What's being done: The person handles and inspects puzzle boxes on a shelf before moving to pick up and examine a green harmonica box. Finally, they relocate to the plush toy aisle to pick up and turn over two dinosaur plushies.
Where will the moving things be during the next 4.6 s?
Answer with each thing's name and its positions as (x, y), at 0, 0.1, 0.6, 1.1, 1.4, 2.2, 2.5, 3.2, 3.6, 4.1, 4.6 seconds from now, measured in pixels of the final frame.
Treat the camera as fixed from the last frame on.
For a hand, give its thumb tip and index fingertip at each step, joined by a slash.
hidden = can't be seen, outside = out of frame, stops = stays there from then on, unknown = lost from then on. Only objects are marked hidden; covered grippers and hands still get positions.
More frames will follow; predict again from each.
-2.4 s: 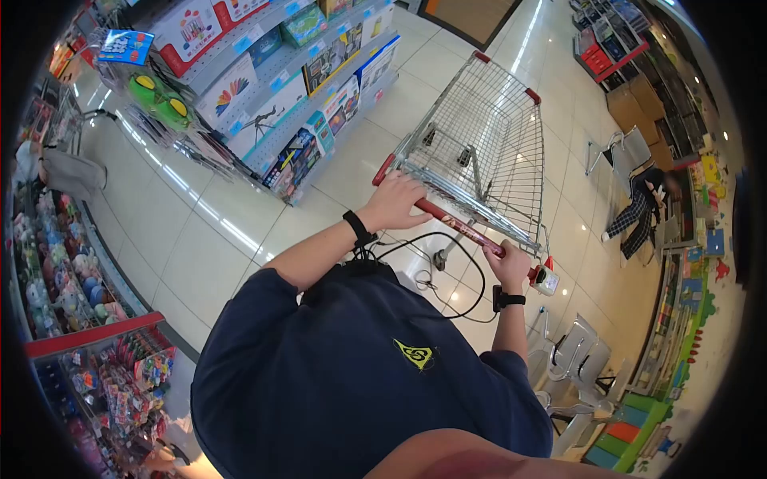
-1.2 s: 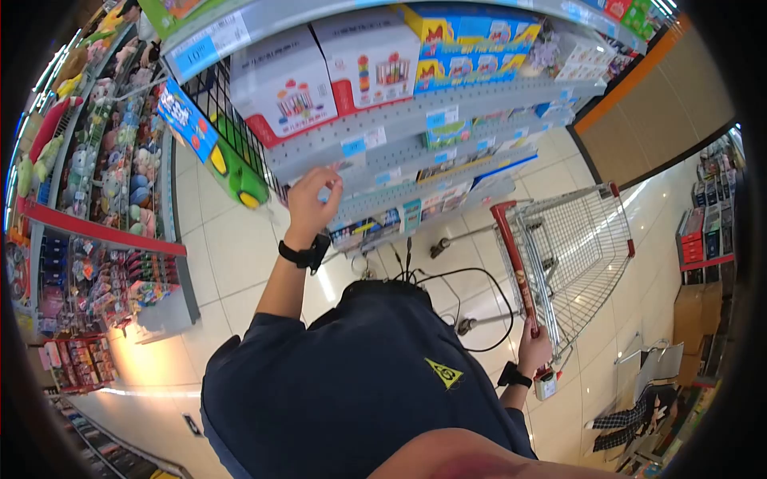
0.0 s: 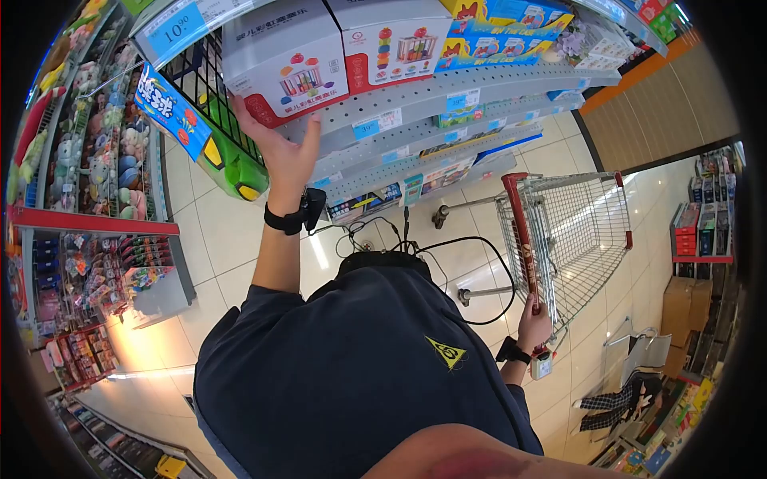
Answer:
metal shopping cart with red handle: (568, 245) (569, 247) (611, 249) (642, 275) (623, 278) (634, 285) (657, 302) (655, 327) (649, 345) (661, 348) (654, 349)
left hand: (319, 116)/(240, 97) (315, 116)/(238, 99) (328, 133)/(263, 110) (453, 201)/(470, 173) (494, 222)/(518, 198) (507, 248)/(524, 231) (496, 230)/(516, 200) (324, 70)/(296, 26) (325, 89)/(306, 42) (330, 95)/(319, 48) unknown
right hand: (532, 294)/(534, 311) (532, 295)/(534, 312) (532, 296)/(536, 311) (526, 302)/(530, 321) (525, 309)/(527, 326) (531, 321)/(537, 334) (545, 319)/(550, 334) (564, 313)/(569, 325) (566, 317)/(571, 328) (560, 324)/(565, 336) (554, 329)/(560, 340)

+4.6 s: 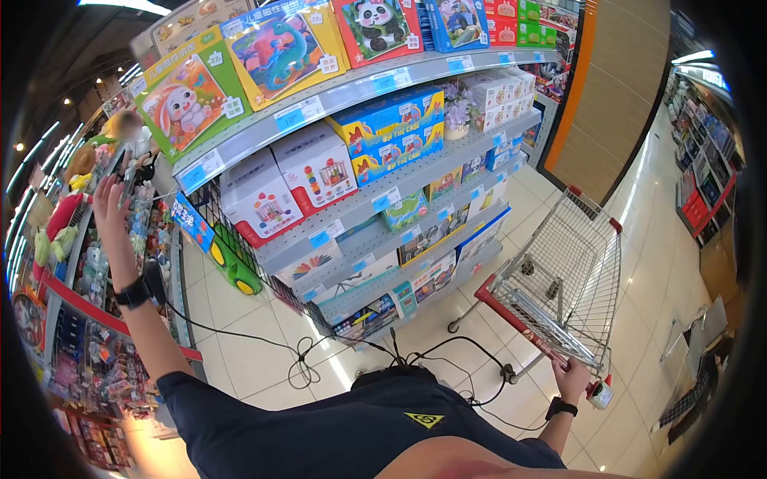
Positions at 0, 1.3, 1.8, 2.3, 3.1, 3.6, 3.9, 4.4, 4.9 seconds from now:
metal shopping cart with red handle: (561, 278) (443, 350) (427, 359) (386, 266) stops
green rabbit puzzle box: (188, 105) (188, 102) (125, 136) (121, 143) (123, 131) (120, 144) (143, 130) (172, 111) (195, 100)
left hand: (111, 186)/(108, 174) (170, 139)/(165, 125) (115, 147)/(116, 136) (114, 161)/(117, 152) (117, 155)/(123, 142) (111, 171)/(118, 155) (128, 160)/(135, 142) (154, 143)/(157, 127) (170, 133)/(172, 125)
right hand: (555, 362)/(568, 370) (530, 400)/(528, 410) (517, 417)/(514, 425) (510, 390)/(510, 400) (160, 173)/(165, 154) (194, 133)/(203, 108) (233, 100)/(246, 76) (273, 103)/(301, 89) (372, 75)/(390, 71)

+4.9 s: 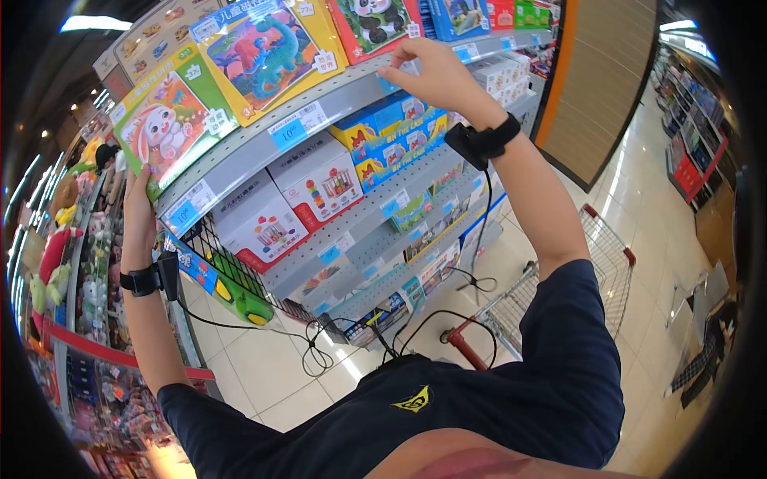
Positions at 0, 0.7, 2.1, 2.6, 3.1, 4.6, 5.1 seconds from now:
green rabbit puzzle box: (170, 122) (165, 127) (166, 124) (167, 126) (171, 124) (119, 181) (114, 192)
yellow dinosaur puzzle box: (266, 57) (267, 61) (264, 52) (249, 55) (228, 72) (203, 126) (203, 126)
left hand: (146, 165)/(147, 154) (143, 169)/(145, 152) (146, 172)/(145, 152) (146, 169)/(137, 152) (146, 170)/(137, 150) (113, 225)/(98, 213) (106, 241)/(95, 228)
right hand: (382, 73)/(400, 67) (310, 60)/(318, 21) (253, 135)/(233, 96) (268, 148)/(240, 108) (264, 91)/(245, 45) (196, 61)/(203, 61) (139, 129)/(143, 119)

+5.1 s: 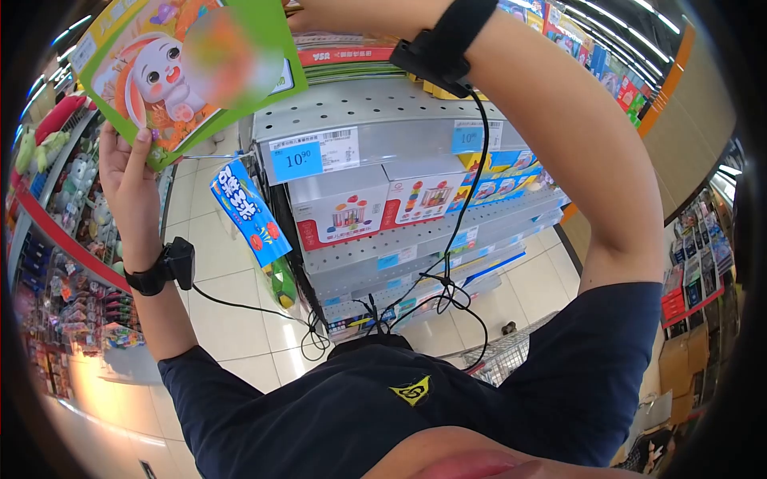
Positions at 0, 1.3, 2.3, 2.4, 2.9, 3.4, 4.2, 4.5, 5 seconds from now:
green rabbit puzzle box: (186, 69) hidden (185, 62) (174, 66) (171, 72) (197, 51) (305, 22) (312, 22) (323, 25)
yellow dinosaur puzzle box: (449, 81) hidden (495, 18) (495, 18) (495, 18) (495, 18) (495, 38) (490, 45) (484, 45)

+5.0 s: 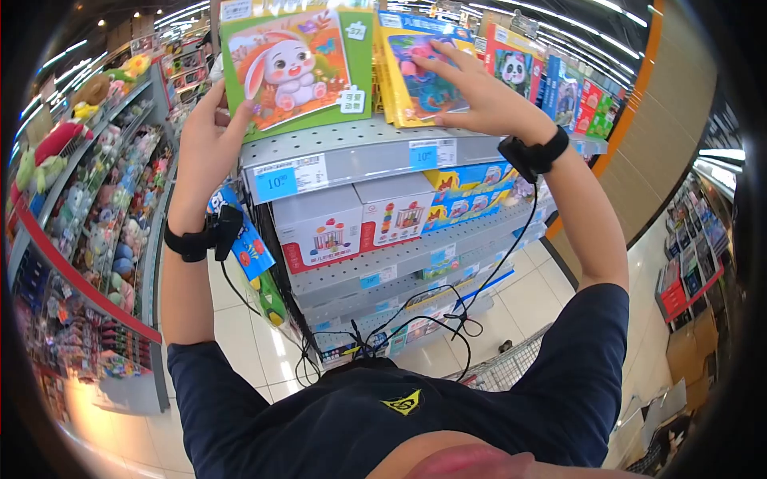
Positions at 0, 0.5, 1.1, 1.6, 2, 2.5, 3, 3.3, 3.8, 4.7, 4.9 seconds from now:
green rabbit puzzle box: (294, 69) (299, 70) (305, 71) (314, 71) (309, 79) stops
yellow dinosaur puzzle box: (429, 72) (430, 71) (430, 65) (426, 65) (428, 68) (428, 70) (427, 59) (424, 63) (429, 63) (452, 72) (457, 64)
left hand: (250, 104)/(240, 78) (250, 105)/(240, 80) (247, 113)/(240, 82) (255, 114)/(239, 76) (166, 72)/(187, 59) (224, 49)/(235, 45) (246, 49)/(253, 48) (253, 49)/(259, 47) (177, 36)/(193, 12) (418, 30)/outside (424, 24)/outside
right hand: (440, 118)/(420, 62) (430, 61)/(405, 14) (428, 39)/(402, 2) (422, 40)/outside (410, 37)/outside (417, 45)/(411, 2) (421, 45)/outside (424, 39)/outside (422, 30)/(412, 2) (441, 36)/(433, 6) (456, 17)/outside

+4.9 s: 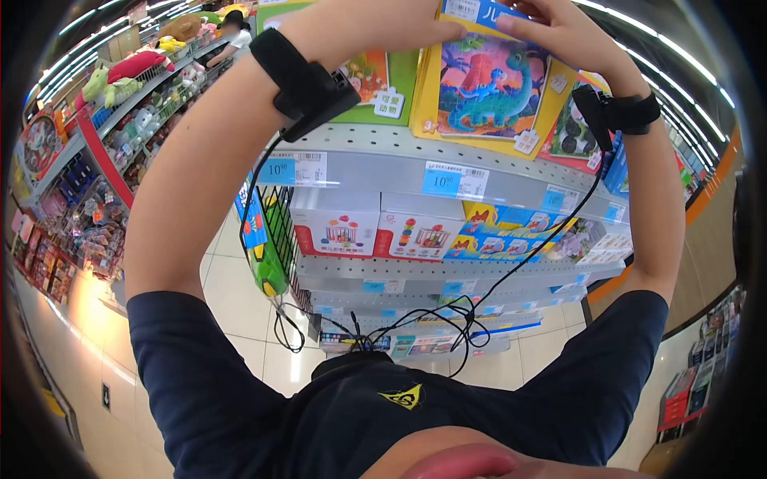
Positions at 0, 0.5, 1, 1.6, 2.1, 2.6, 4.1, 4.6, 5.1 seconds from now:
yellow dinosaur puzzle box: (491, 81) (489, 79) (486, 78) (463, 73) (457, 74) (459, 73) (488, 83) (498, 101) (509, 124)
red panda puzzle box: (575, 129) (575, 129) (575, 129) (575, 129) (575, 129) (575, 129) (608, 152) (593, 149) (580, 146)
left hand: (463, 27)/outside (452, 31)/outside (450, 30)/outside (443, 21)/(437, 5) (431, 22)/(427, 4) (423, 26)/(422, 3) (443, 31)/outside unknown
right hand: (506, 24)/(492, 1) outside/(497, 41) outside/(480, 39) outside/(461, 15) (441, 8)/(461, 41) (460, 15)/(473, 42) (633, 148)/(637, 111) unknown

